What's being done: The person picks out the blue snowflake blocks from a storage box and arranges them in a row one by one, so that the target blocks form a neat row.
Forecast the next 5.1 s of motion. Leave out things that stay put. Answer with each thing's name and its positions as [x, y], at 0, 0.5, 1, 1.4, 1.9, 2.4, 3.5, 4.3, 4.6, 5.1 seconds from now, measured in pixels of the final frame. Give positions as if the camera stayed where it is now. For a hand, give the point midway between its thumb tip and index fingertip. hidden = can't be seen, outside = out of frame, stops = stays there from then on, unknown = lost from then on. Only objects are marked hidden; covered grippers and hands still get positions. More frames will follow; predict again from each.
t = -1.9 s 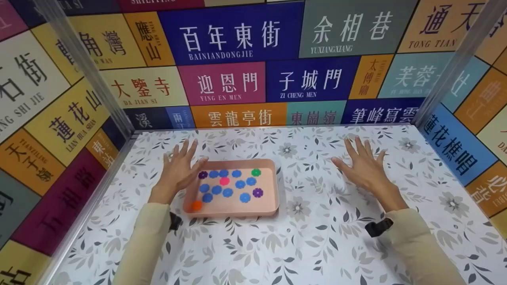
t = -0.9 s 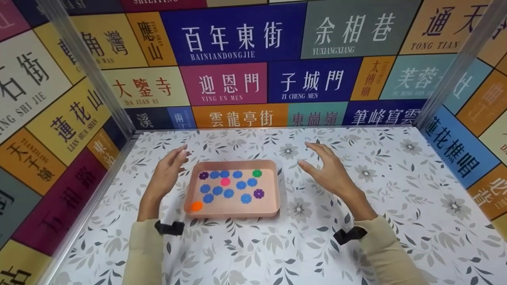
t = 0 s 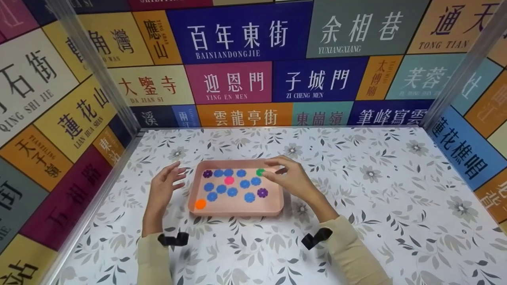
left hand: [185, 161] [184, 167] [195, 176] [199, 183] stops
right hand: [268, 165] [259, 170] [255, 182] [253, 188] [252, 191] [253, 193] [254, 193] [253, 194] [254, 194] [257, 186]

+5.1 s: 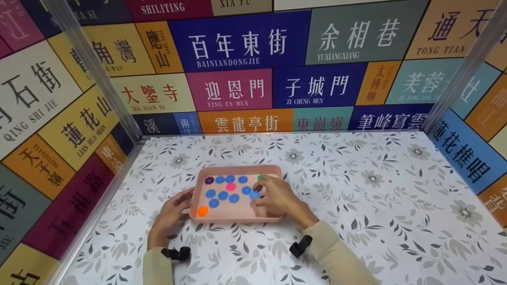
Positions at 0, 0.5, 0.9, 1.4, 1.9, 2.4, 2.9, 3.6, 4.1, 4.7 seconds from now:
blue snowflake block: [255, 196] [273, 180] [289, 173] [306, 172] [311, 177] stops
right hand: [259, 192] [277, 177] [293, 170] [311, 168] [316, 173] [315, 175] [313, 169] [291, 166] [272, 174] [266, 180]

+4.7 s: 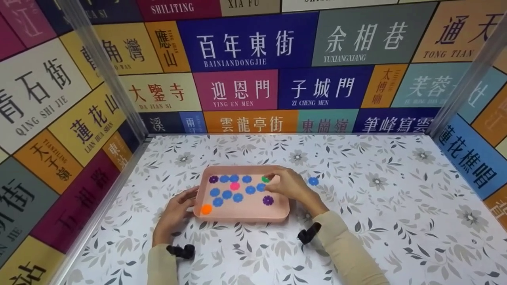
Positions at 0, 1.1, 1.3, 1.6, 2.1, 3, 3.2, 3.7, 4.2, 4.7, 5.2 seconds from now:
blue snowflake block: [261, 187] [261, 187] [261, 187] [261, 187] [260, 186] [260, 187] [260, 187] [260, 183] [275, 176] [300, 168] [318, 170]
right hand: [270, 180] [267, 179] [264, 181] [263, 182] [264, 182] [264, 184] [264, 183] [263, 181] [279, 174] [302, 165] [321, 168]

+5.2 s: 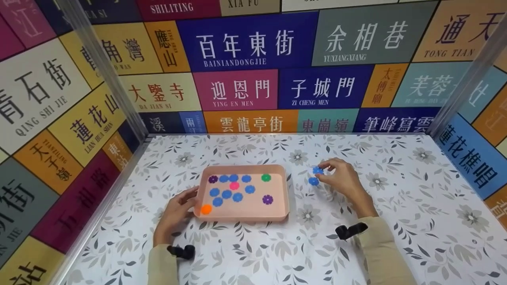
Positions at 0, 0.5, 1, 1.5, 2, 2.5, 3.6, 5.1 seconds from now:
blue snowflake block: [318, 170] [322, 175] [324, 180] stops
right hand: [321, 168] [326, 172] [329, 177] [328, 177] [322, 167] [301, 164] [259, 173] [254, 188]

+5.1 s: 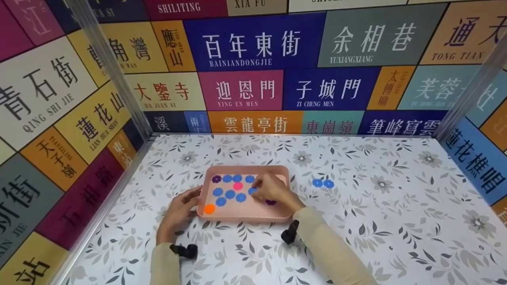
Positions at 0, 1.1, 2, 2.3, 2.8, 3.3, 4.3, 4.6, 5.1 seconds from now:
blue snowflake block: [253, 191] [254, 190] [271, 184] [284, 181] [308, 175] [327, 170] [339, 183] stops
right hand: [257, 188] [259, 186] [275, 181] [288, 179] [312, 173] [331, 169] [344, 180] [344, 180] [341, 174]

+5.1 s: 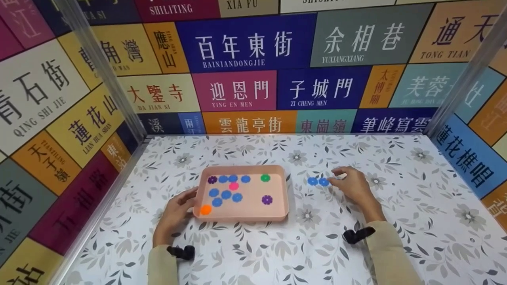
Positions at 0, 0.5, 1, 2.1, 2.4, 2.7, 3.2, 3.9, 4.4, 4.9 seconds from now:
right hand: [335, 172] [319, 169] [300, 179] [255, 189] [246, 192] [241, 192] stops

